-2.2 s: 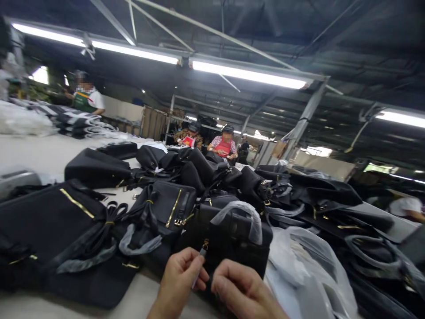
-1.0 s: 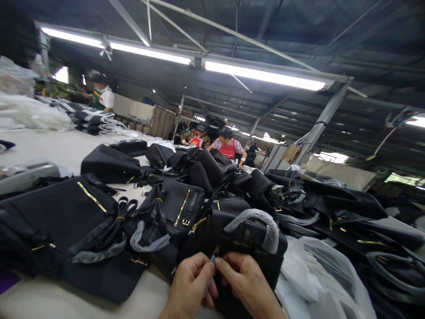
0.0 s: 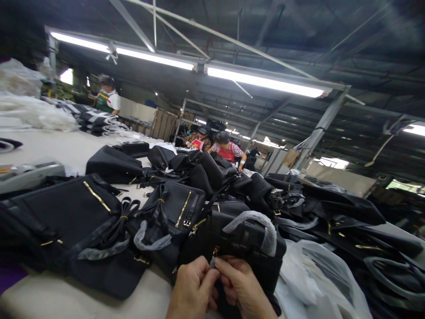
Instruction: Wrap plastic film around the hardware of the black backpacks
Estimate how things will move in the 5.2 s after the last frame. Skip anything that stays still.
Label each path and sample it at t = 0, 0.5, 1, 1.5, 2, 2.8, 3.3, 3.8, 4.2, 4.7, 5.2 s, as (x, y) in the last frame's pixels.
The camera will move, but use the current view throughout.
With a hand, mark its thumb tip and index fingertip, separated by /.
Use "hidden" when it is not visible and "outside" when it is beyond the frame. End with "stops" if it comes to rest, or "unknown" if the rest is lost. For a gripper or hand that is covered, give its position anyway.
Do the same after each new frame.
black backpack with wrapped handle: (239, 253) (239, 254) (240, 257) (239, 260) (240, 261) (240, 260) (239, 256) (237, 251) (240, 254) (241, 260) (242, 270)
small plastic film strip: (213, 267) (215, 283) (214, 286) (210, 290) (209, 290) (211, 287) (213, 280) (212, 268) (216, 268) (215, 272) (215, 280)
left hand: (219, 266)/(213, 283) (205, 254)/(206, 277) (209, 269)/(203, 278) (207, 272)/(203, 276) (213, 266)/(211, 273) (223, 271)/(207, 272) (220, 272)/(211, 281) (219, 264)/(209, 268) (222, 260)/(213, 267) (222, 260)/(216, 270) (218, 272)/(219, 283)
right hand: (213, 256)/(222, 275) (217, 257)/(219, 268) (217, 259)/(216, 270) (215, 263)/(217, 275) (217, 264)/(214, 276) (217, 261)/(213, 273) (225, 258)/(226, 293) unknown

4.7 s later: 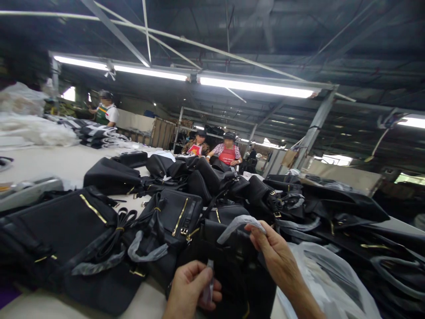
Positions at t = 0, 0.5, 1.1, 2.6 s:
black backpack with wrapped handle: (234, 268) (235, 278) (233, 290) (208, 279)
small plastic film strip: (209, 282) (209, 291) (205, 285) hidden
left hand: (214, 268)/(211, 280) (211, 281)/(214, 293) (195, 309)/(200, 298) (188, 221)/(194, 219)
right hand: (252, 224)/(246, 235) (258, 235)/(256, 251) (264, 250)/(261, 264) (256, 197)/(217, 205)

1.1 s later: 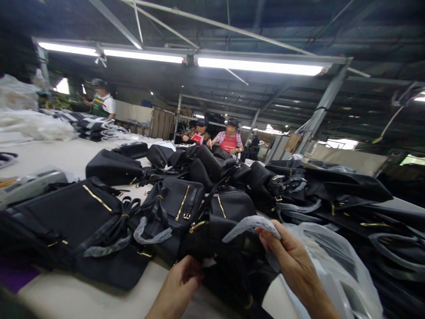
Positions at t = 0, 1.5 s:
black backpack with wrapped handle: (234, 266) (207, 257)
left hand: (199, 283)/(203, 274) (188, 205)/(194, 203)
right hand: (264, 229)/(261, 243) (256, 177)/(216, 188)

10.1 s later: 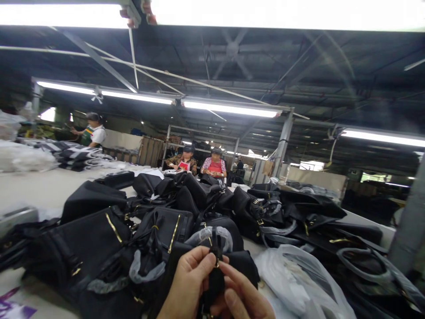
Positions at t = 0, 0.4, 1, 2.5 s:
black backpack with wrapped handle: (214, 276) (215, 276) (209, 284) (209, 284)
left hand: (218, 252)/(220, 261) (215, 252)/(217, 269) (220, 271)/(216, 287) (219, 274)/(211, 286)

